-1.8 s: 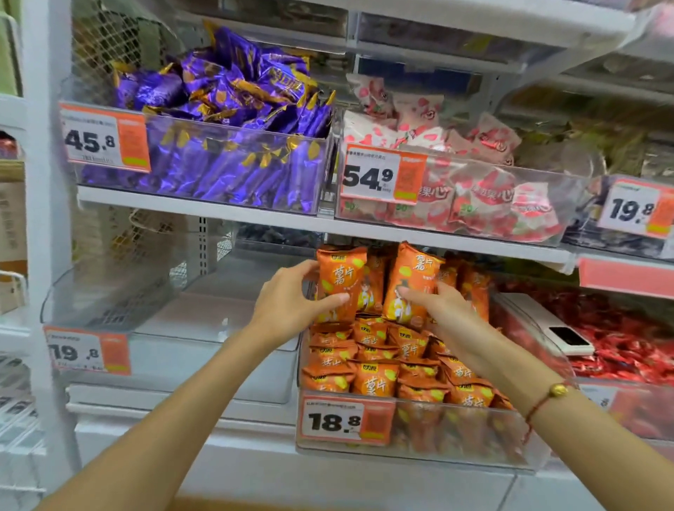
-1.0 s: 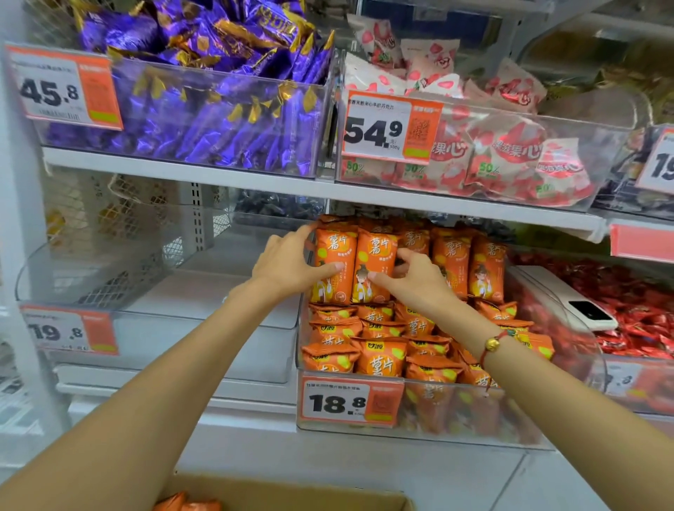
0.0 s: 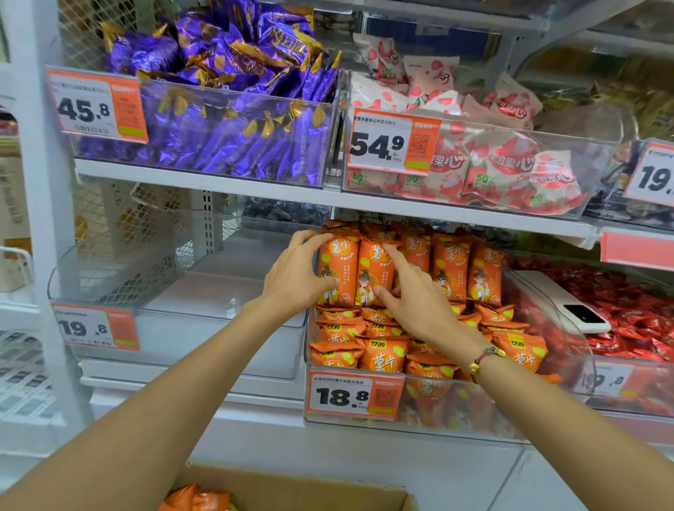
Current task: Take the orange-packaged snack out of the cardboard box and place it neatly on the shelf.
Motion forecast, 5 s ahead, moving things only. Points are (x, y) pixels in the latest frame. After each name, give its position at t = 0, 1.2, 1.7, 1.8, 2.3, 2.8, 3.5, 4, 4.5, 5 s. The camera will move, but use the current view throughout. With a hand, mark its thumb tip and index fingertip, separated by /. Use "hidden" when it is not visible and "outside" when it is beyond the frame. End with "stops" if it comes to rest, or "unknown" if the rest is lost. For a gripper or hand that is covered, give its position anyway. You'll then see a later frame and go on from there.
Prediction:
orange snack packet: hidden outside outside outside outside outside (227, 502) (305, 319) (422, 270) (426, 271)
orange snack packet: hidden outside outside outside outside outside outside (464, 330) (508, 294) (482, 295)
left hand: (340, 277)/(328, 228) outside outside outside outside outside outside/(219, 481) (302, 316)/(294, 291) (437, 263)/(413, 236) (422, 280)/(422, 230)
right hand: (374, 284)/(386, 236) outside outside outside outside outside outside/(314, 497) (459, 340)/(454, 310) (489, 287)/(512, 277) (473, 279)/(505, 266)

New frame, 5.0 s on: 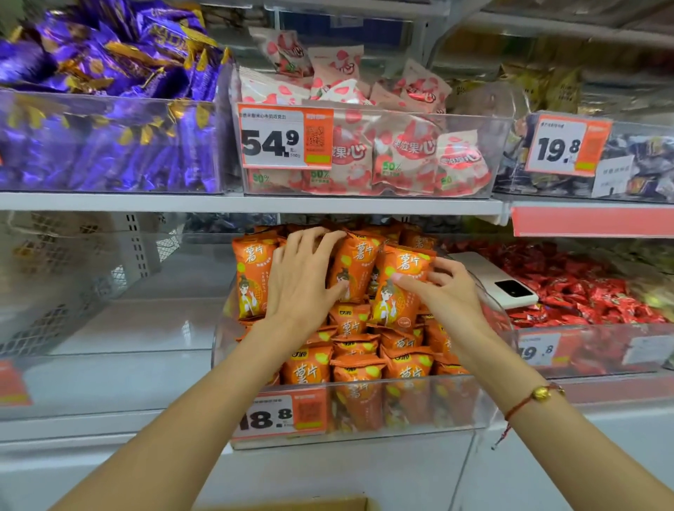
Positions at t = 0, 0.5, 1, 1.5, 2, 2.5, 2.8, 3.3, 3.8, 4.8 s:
orange snack packet: (400, 287) (405, 290) (410, 274) (385, 274) (378, 273) (376, 264) (382, 259) (383, 273) stops
left hand: (348, 278)/(340, 226) (348, 281)/(344, 229) (352, 291)/(360, 239) (350, 296)/(350, 246) (341, 293)/(345, 235) (311, 276)/(320, 223) (310, 280)/(318, 232) (161, 389)/(164, 345) outside outside
right hand: (394, 270)/(429, 253) (398, 271)/(425, 261) (406, 262)/(435, 248) (375, 281)/(383, 273) (372, 275)/(390, 236) (364, 279)/(354, 234) (347, 288)/(335, 249) (276, 390)/(256, 366) outside outside

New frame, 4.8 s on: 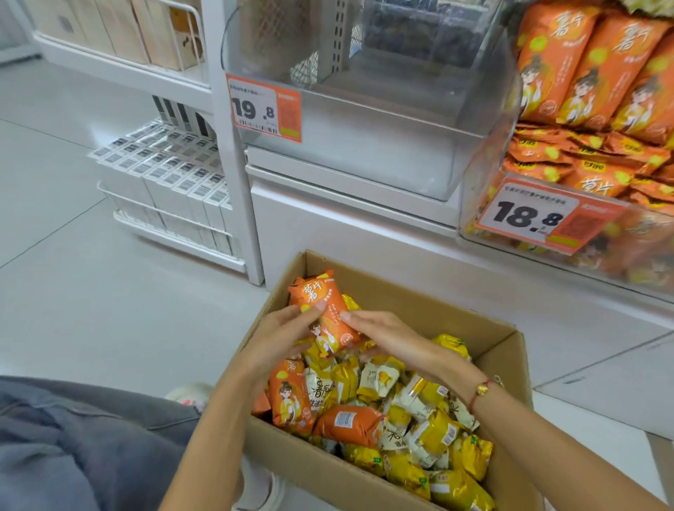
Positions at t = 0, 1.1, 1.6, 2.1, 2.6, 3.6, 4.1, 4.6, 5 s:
orange snack packet: (326, 312) (391, 276) (619, 101) outside (648, 52) (507, 64) (587, 60) (565, 73) (559, 70)
orange snack packet: (290, 395) (443, 310) outside outside outside outside stops
left hand: (329, 303)/(327, 306) (389, 271)/(383, 261) (629, 79)/(608, 80) outside/(656, 40) (665, 30)/(632, 28) (512, 47)/(494, 45) (638, 30)/(570, 25) (519, 152)/(493, 101) (518, 164)/(494, 145)
right hand: (342, 310)/(326, 319) (439, 327)/(444, 304) outside outside outside (567, 98)/(577, 19) (598, 65)/(623, 19) (529, 117)/(601, 9) (530, 105)/(556, 15)

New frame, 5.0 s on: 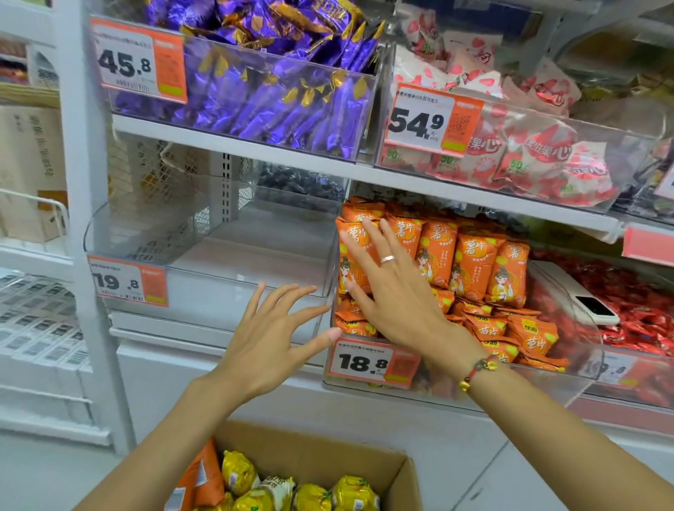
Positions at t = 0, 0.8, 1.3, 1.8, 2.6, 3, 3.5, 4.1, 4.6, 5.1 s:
orange snack packet: (182, 488) (182, 488) (172, 486) (178, 480) (103, 487) (155, 480) (296, 413) (444, 242) (411, 262) (408, 265)
orange snack packet: (209, 474) (209, 474) (209, 474) (209, 474) (192, 464) (227, 470) (347, 399) (480, 262) (484, 262) (473, 254)
left hand: (337, 331)/(334, 302) (182, 420)/(185, 392) outside (119, 490)/(140, 503) (97, 468)/(101, 474) (144, 468)/(158, 462) (294, 397)/(314, 389) (462, 256)/(436, 184) (426, 266)/(415, 216) (415, 265)/(407, 222)
right hand: (347, 277)/(347, 224) (296, 436)/(289, 435) (179, 492)/(194, 448) (174, 494)/(189, 463) (177, 485)/(211, 454) (199, 496)/(238, 449) (310, 414)/(328, 360) (459, 261)/(466, 248) (465, 261)/(493, 245) (448, 261)/(495, 240)

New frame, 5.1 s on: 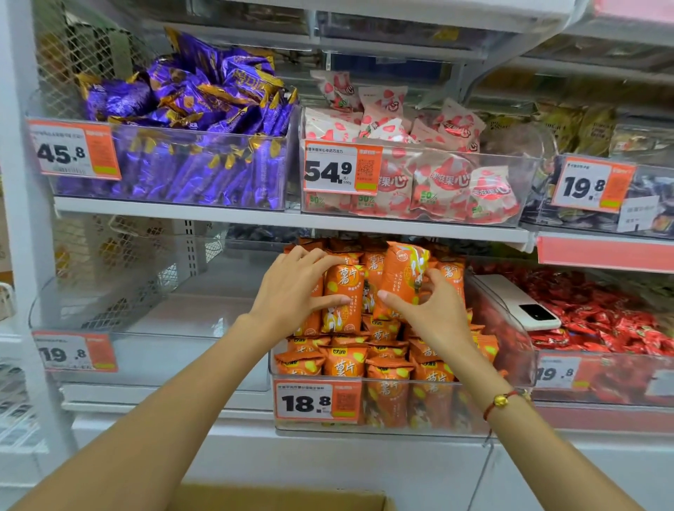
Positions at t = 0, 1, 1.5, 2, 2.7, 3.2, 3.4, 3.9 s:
orange snack packet: (343, 298) (338, 272) (347, 299) (340, 300) (343, 300) (347, 295) stops
orange snack packet: (400, 280) (401, 253) (385, 301) stops
left hand: (350, 297)/(342, 257) (401, 272)/(386, 251) (343, 309)/(340, 266) (341, 311)/(331, 273) (340, 310)/(333, 270) (316, 311)/(319, 272) (225, 385)/(231, 358) outside
right hand: (377, 289)/(424, 263) (405, 252)/(408, 249) (370, 297)/(413, 265) (365, 314)/(401, 269) (370, 303)/(374, 265) (358, 322)/(363, 281) (305, 427)/(289, 399) outside

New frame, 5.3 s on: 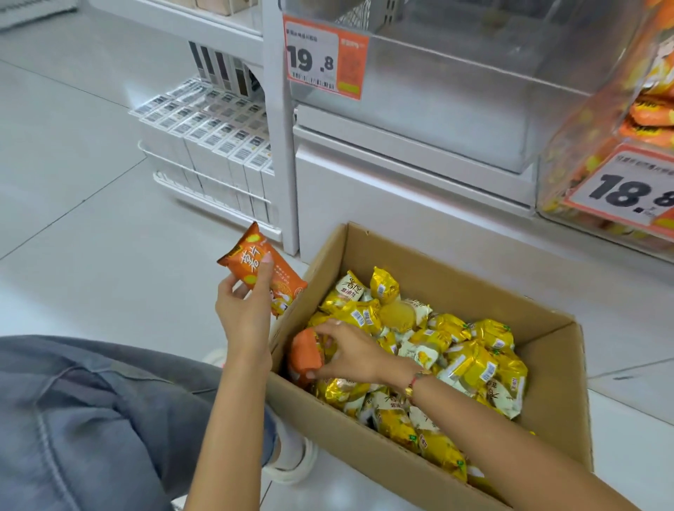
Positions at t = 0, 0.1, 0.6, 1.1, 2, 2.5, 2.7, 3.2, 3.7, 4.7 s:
orange snack packet: (262, 270) (278, 270) (445, 248) (592, 187) outside outside outside outside outside outside
orange snack packet: (306, 355) (326, 341) (557, 285) outside outside outside outside outside outside outside
left hand: (264, 254)/(243, 262) (280, 252)/(262, 258) (478, 223)/(462, 229) outside outside outside outside outside outside outside
right hand: (305, 375)/(306, 332) (324, 354)/(328, 320) (543, 229)/(508, 262) outside outside outside outside outside outside outside

